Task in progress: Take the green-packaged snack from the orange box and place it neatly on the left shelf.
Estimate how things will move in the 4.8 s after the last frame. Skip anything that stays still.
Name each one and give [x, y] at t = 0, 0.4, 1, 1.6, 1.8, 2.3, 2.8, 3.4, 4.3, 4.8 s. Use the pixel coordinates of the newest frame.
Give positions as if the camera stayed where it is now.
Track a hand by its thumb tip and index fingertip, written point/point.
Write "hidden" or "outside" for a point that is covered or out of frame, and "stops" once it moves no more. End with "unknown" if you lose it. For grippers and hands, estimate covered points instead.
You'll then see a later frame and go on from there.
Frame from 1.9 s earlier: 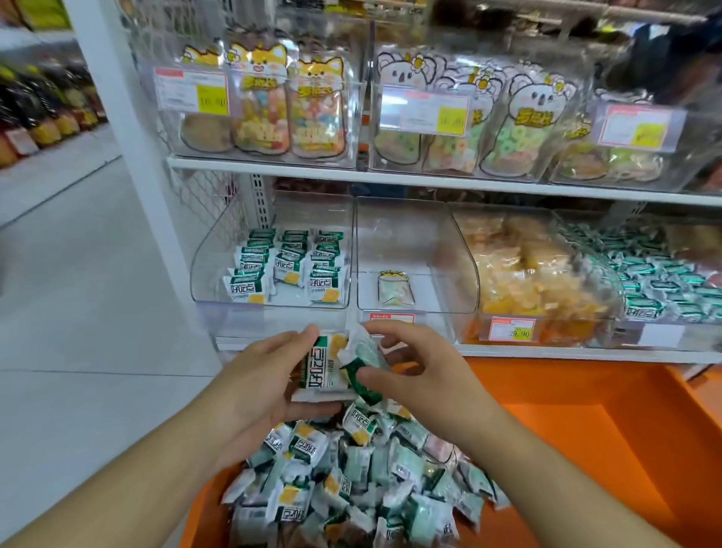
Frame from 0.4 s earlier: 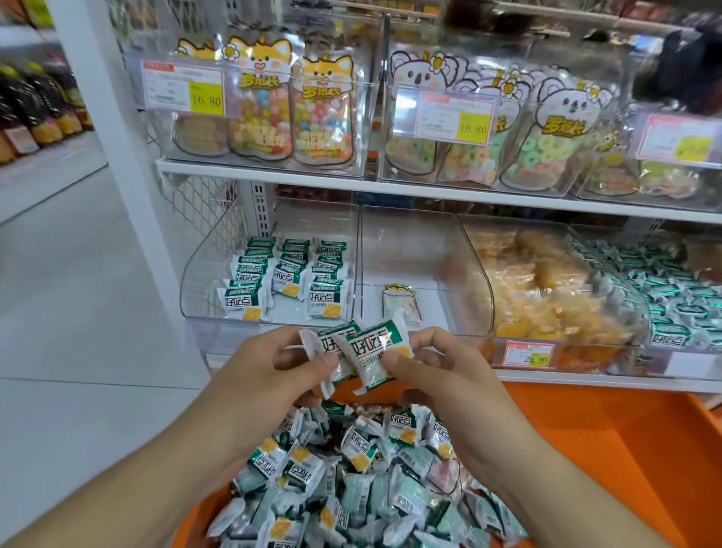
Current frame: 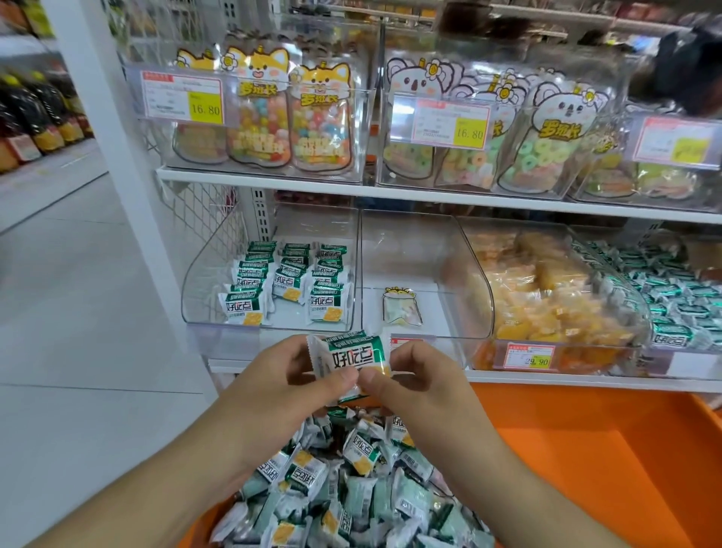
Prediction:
bunch of green-white snack packets: [350, 362] [332, 377] [277, 293] [272, 305] [274, 304] [271, 308] [280, 311] [285, 306] stops
left hand: [364, 363]/[350, 355] [343, 393]/[328, 328] [244, 341]/[239, 289] [236, 348]/[242, 305] [237, 344]/[243, 306] [258, 309]/[262, 299] [289, 316]/[282, 282] [289, 314]/[290, 277] [334, 307]/[319, 285] [313, 304]/[306, 272]
right hand: [360, 370]/[386, 379] [346, 395]/[356, 337] [271, 304]/[283, 270] [271, 314]/[275, 281] [272, 313]/[274, 281] [278, 316]/[280, 270] [327, 291]/[327, 249] [331, 293]/[333, 271] stops

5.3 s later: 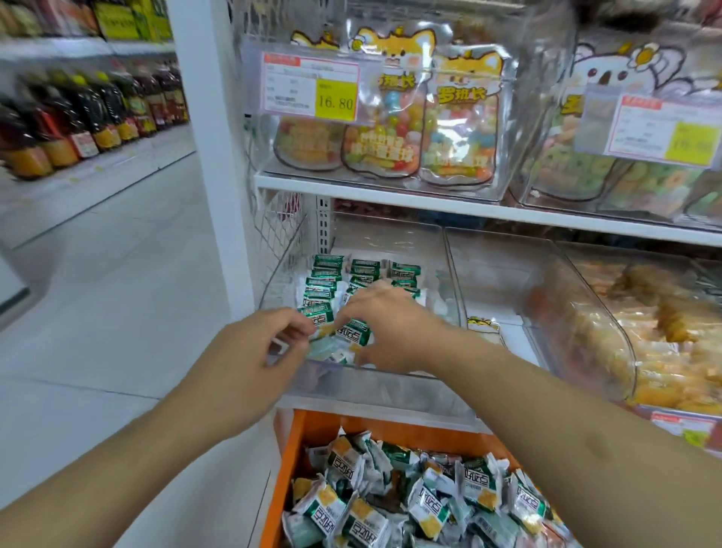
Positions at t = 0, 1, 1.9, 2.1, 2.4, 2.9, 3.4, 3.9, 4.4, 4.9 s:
bunch of green-white snack packets: [344, 340] [344, 343] [353, 339] stops
bunch of green-white snack packets: hidden hidden hidden hidden hidden hidden hidden hidden [378, 506] [476, 543]
green-white snack packet: hidden hidden hidden hidden hidden hidden hidden hidden [464, 503] [595, 533]
left hand: [307, 342]/[322, 334] [297, 353]/[310, 340] [301, 354]/[311, 339] [301, 356]/[312, 340] [302, 355]/[313, 341] [331, 377]/[344, 357] [391, 538]/[382, 500] [356, 489]/[366, 433] [399, 535]/[376, 481] [516, 520]/[460, 496]
right hand: [350, 361]/[331, 328] [319, 326]/[337, 337] [358, 338]/[367, 323] [358, 332]/[363, 317] [360, 337]/[362, 313] [391, 347]/[388, 339] outside/[487, 538] [456, 520]/[453, 463] [456, 537]/[453, 483] outside/[567, 499]

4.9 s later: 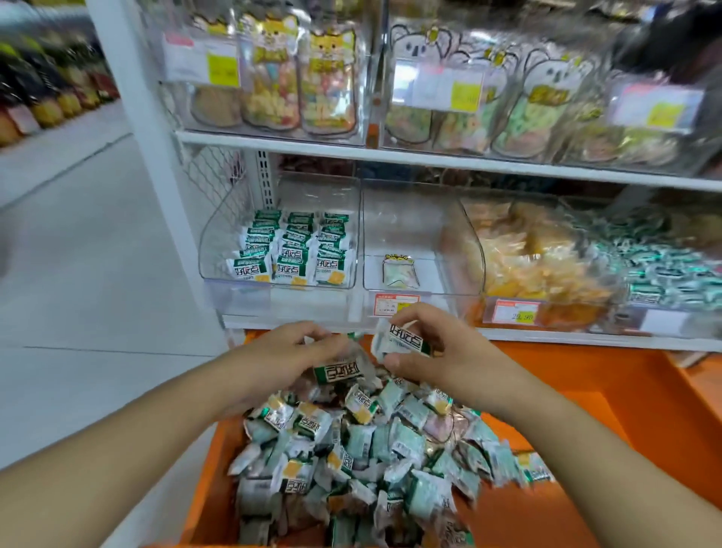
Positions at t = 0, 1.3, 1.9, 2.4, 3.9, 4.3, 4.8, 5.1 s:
bunch of green-white snack packets: [342, 366] [360, 355] [369, 375] [347, 341] [349, 292] [344, 309] [334, 320] [330, 321]
green-white snack packet: hidden hidden [396, 440] [392, 379] [375, 288] [354, 309] [340, 320] [332, 327]
left hand: [357, 342]/[341, 349] [376, 358]/[351, 344] [376, 377]/[358, 370] [354, 341]/[333, 340] [328, 298]/[334, 296] [329, 300]/[345, 295] [343, 339]/[339, 313] [329, 347]/[341, 300]
right hand: [382, 362]/[388, 328] [402, 402]/[389, 368] [400, 441]/[402, 434] [406, 365]/[408, 363] [373, 302]/[377, 286] [354, 315]/[354, 292] [325, 334]/[335, 290] [317, 355]/[331, 310]

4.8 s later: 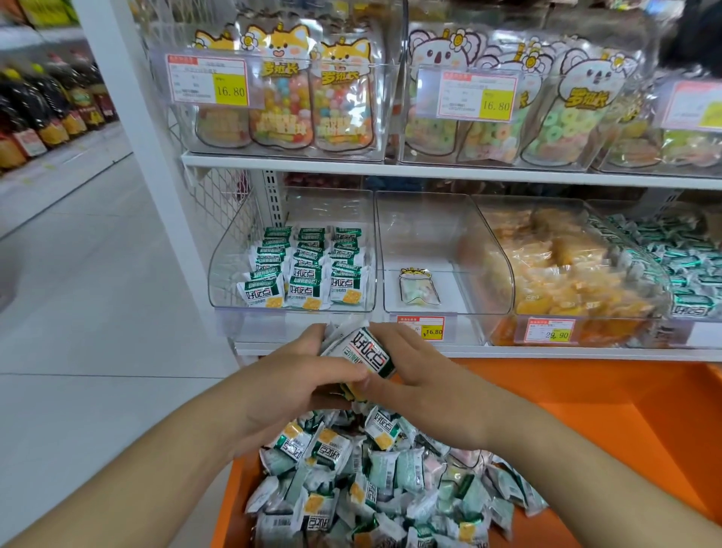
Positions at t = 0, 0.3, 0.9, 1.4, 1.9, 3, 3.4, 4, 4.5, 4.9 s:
bunch of green-white snack packets: [359, 355] [354, 359] [339, 342] [243, 257] [210, 275] [211, 281] [209, 291] [213, 297] [216, 277] [216, 277]
green-white snack packet: [365, 355] [358, 365] [343, 360] [300, 288] [258, 294] [263, 300] hidden hidden hidden hidden
left hand: [372, 379]/[363, 345] [357, 390]/[366, 332] [342, 332]/[369, 338] [240, 281]/[244, 291] [217, 310]/[221, 283] [228, 300]/[226, 286] [226, 305]/[230, 291] [226, 311]/[248, 290] [238, 310]/[255, 286] [248, 308]/[260, 292]
right hand: [352, 375]/[358, 319] [343, 398]/[355, 344] [342, 380]/[351, 299] [293, 310]/[313, 256] [256, 306]/[269, 271] [268, 301]/[259, 288] [254, 304]/[245, 295] [253, 306]/[249, 299] [265, 279]/[267, 260] [272, 286]/[273, 285]

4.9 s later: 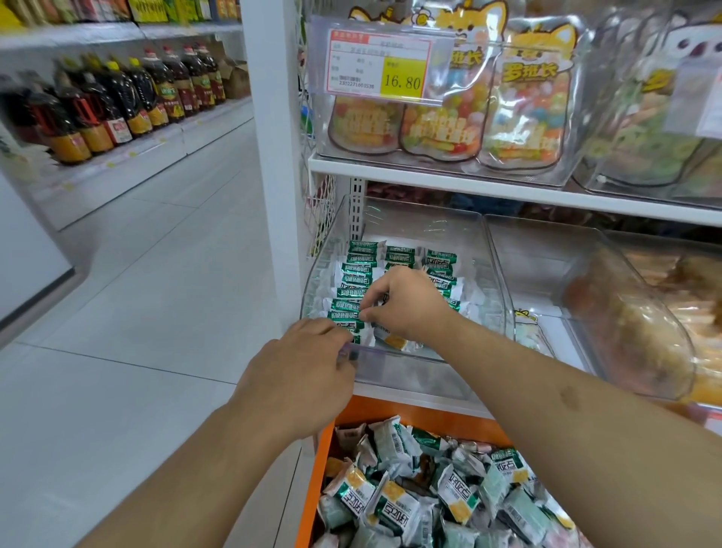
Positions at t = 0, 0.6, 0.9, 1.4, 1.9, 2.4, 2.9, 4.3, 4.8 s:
bunch of green-white snack packets: [391, 338] [391, 338] [391, 338] [391, 338] [390, 326] [389, 335] [393, 327] [392, 320] [392, 320]
left hand: [347, 345]/[357, 324] [365, 349]/[359, 338] [369, 348]/[363, 331] [372, 351]/[365, 345] [370, 353]/[367, 334] [373, 353]/[372, 328] [371, 346]/[363, 355] [452, 509]/[443, 477] [386, 540]/[408, 478]
right hand: [361, 314]/[363, 312] [366, 317]/[366, 319] [374, 314]/[374, 304] [380, 315]/[368, 308] [399, 328]/[401, 317] [369, 307]/[370, 288] [397, 323]/[401, 303] [494, 517]/[499, 492] outside/[450, 513]

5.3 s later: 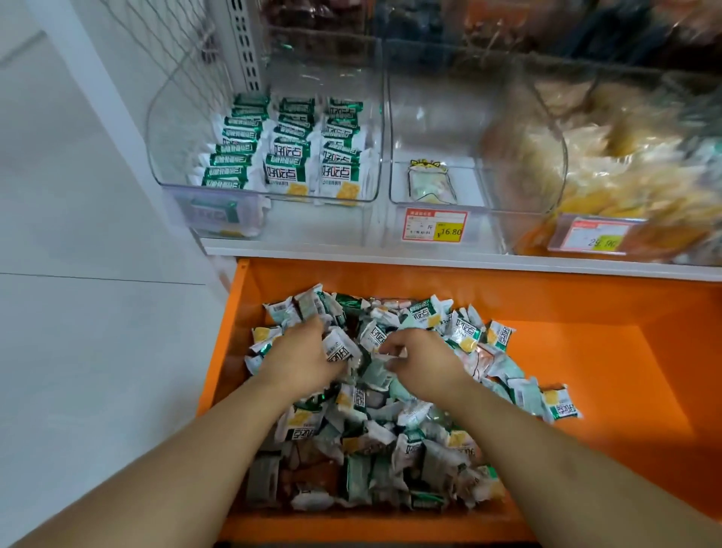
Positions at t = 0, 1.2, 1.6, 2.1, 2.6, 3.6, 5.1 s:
bunch of green-white snack packets: [340, 349] [355, 232] [354, 240] [338, 196] [305, 171] [302, 199] [286, 196]
left hand: [349, 363]/[324, 325] [364, 226]/[369, 215] [375, 209]/[361, 206] [328, 168]/[320, 158] [225, 161]/[216, 132] [223, 163]/[224, 150] [370, 395]/[369, 387]
right hand: [390, 359]/[382, 351] [399, 237]/[400, 191] [379, 244]/[391, 227] [315, 202]/[324, 178] [293, 178]/[298, 141] [281, 199]/[301, 159] [416, 423]/[405, 406]

